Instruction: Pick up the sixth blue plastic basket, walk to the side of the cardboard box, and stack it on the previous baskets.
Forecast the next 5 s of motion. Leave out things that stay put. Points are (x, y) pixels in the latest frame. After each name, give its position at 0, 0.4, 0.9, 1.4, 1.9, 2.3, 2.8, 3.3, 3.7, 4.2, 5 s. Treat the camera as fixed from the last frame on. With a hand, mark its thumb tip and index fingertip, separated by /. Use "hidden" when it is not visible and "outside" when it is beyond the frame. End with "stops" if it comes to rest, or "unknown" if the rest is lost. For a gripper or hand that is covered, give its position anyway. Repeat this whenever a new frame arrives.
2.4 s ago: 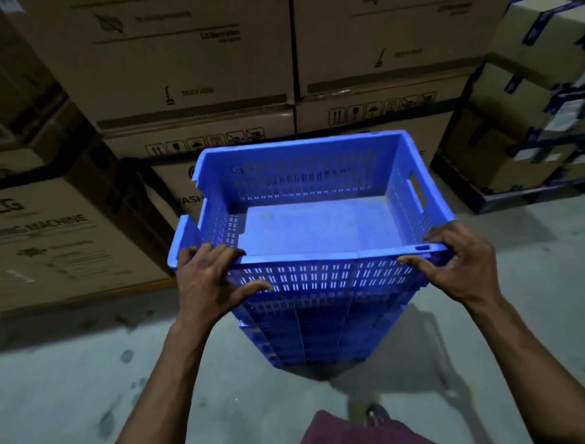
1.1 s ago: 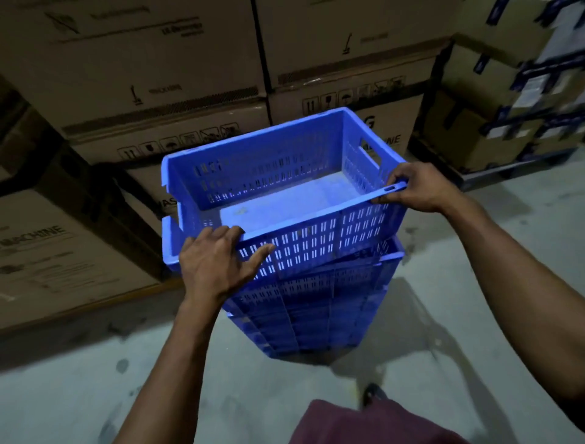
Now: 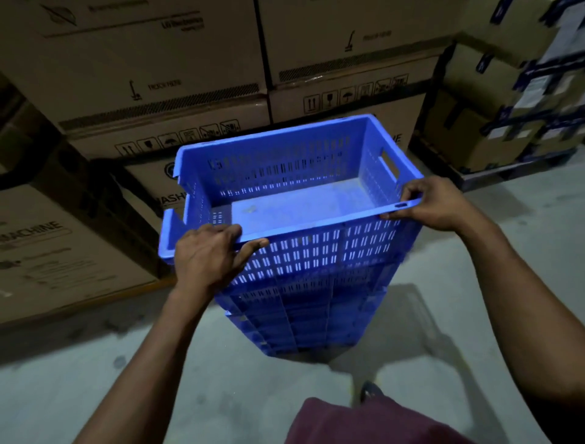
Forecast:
blue plastic basket with broken rim: (292, 201) (298, 195) (286, 206) (289, 212) (304, 206) (302, 205) (292, 206) (303, 206) (292, 204) (297, 205) (292, 209)
left hand: (265, 241)/(226, 251) (260, 244)/(224, 241) (245, 243)/(201, 241) (247, 244)/(206, 249) (261, 242)/(221, 243) (264, 240)/(223, 247) (253, 236)/(211, 240) (267, 238)/(228, 242) (256, 236)/(215, 241) (266, 237)/(225, 246) (258, 239)/(223, 242)
right hand: (382, 219)/(411, 211) (375, 224)/(409, 216) (365, 226)/(399, 220) (371, 230)/(406, 226) (389, 226)/(419, 222) (383, 230)/(415, 221) (374, 228)/(415, 222) (387, 227)/(423, 220) (377, 228)/(415, 223) (384, 222)/(409, 212) (379, 226)/(406, 220)

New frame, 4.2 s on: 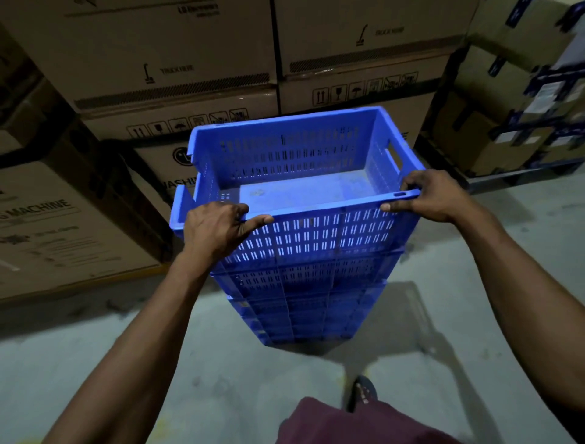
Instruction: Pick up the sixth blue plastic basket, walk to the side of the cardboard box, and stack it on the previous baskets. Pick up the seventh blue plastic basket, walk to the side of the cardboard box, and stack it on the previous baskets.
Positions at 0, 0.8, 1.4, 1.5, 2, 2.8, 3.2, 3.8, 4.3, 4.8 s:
blue plastic basket with broken rim: (300, 188) (299, 190) (310, 191) (312, 192) (305, 191) (304, 187) (301, 184) (301, 182) (295, 182) (295, 182)
left hand: (269, 218)/(229, 226) (260, 218)/(227, 222) (262, 218)/(222, 217) (263, 227)/(220, 216) (261, 238)/(216, 225) (264, 222)/(223, 221) (262, 218)/(227, 217) (265, 221)/(241, 208) (339, 233)/(322, 234) (521, 434)/(500, 428)
right hand: (382, 210)/(407, 203) (377, 214)/(404, 210) (381, 217)/(408, 216) (384, 224)/(412, 222) (384, 221)/(406, 219) (379, 215)/(392, 207) (374, 213)/(387, 201) (380, 216)/(389, 196) (414, 280)/(435, 251) outside

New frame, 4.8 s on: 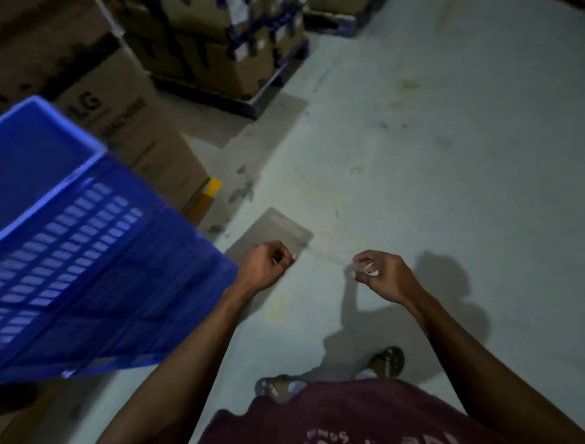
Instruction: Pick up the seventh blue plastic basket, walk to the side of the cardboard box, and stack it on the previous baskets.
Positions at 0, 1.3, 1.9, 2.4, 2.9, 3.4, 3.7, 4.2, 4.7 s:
left hand: (295, 257)/(285, 265) outside outside outside outside outside outside outside outside
right hand: (353, 277)/(356, 267) outside outside outside outside outside outside outside outside

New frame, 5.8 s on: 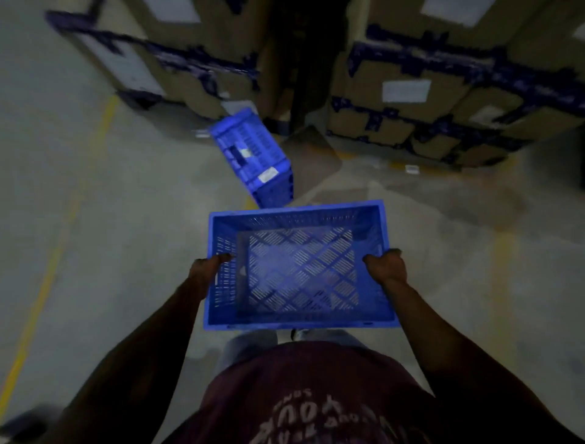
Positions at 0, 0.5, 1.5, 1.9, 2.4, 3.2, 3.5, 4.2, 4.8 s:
blue plastic basket with lattice bottom: (300, 267) (177, 290) outside outside outside outside outside hidden hidden
left hand: (235, 258)/(225, 269) (29, 379)/(23, 400) outside outside outside outside unknown
right hand: (364, 256)/(394, 254) (189, 267)/(215, 246) outside outside outside outside unknown

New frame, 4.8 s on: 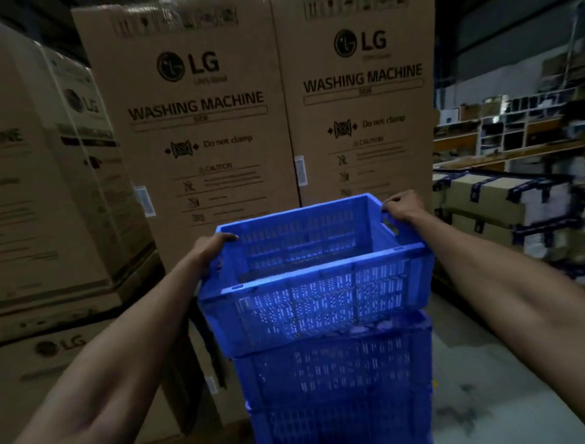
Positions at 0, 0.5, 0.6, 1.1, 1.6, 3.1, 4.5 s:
blue plastic basket with lattice bottom: (314, 273) (318, 276) (313, 272) (315, 265) (320, 266) (322, 285) (321, 288)
left hand: (238, 241)/(230, 251) (285, 280)/(274, 267) (277, 272)/(264, 262) (279, 249)/(267, 246) (278, 263)/(269, 261) (282, 275)/(263, 280) (286, 274)/(268, 281)
right hand: (383, 209)/(381, 211) (376, 244)/(401, 255) (379, 256)/(396, 264) (382, 235)/(394, 240) (386, 257)/(404, 261) (402, 255)/(404, 256) (398, 250)/(401, 248)

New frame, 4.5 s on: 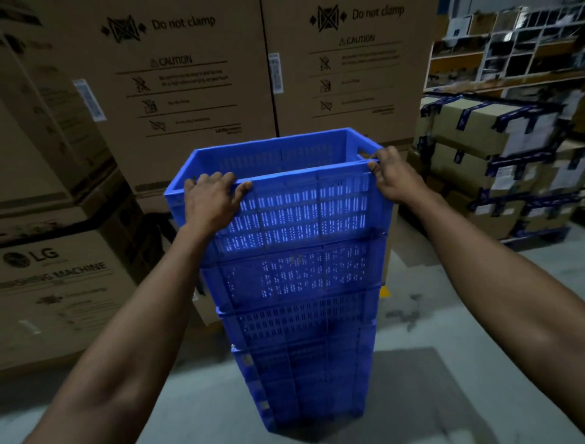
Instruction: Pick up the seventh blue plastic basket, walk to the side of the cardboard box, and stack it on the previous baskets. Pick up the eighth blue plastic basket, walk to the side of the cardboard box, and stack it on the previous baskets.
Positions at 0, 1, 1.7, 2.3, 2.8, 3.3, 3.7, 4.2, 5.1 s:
blue plastic basket with lattice bottom: (285, 200) (290, 201) (284, 201) (337, 200) hidden hidden hidden hidden hidden
left hand: (248, 182)/(230, 191) (260, 205)/(241, 181) (272, 207)/(254, 175) (497, 317)/(486, 305) outside outside outside unknown
right hand: (368, 164)/(372, 162) (372, 168)/(378, 161) (374, 174)/(396, 156) (526, 351)/(518, 351) outside outside unknown

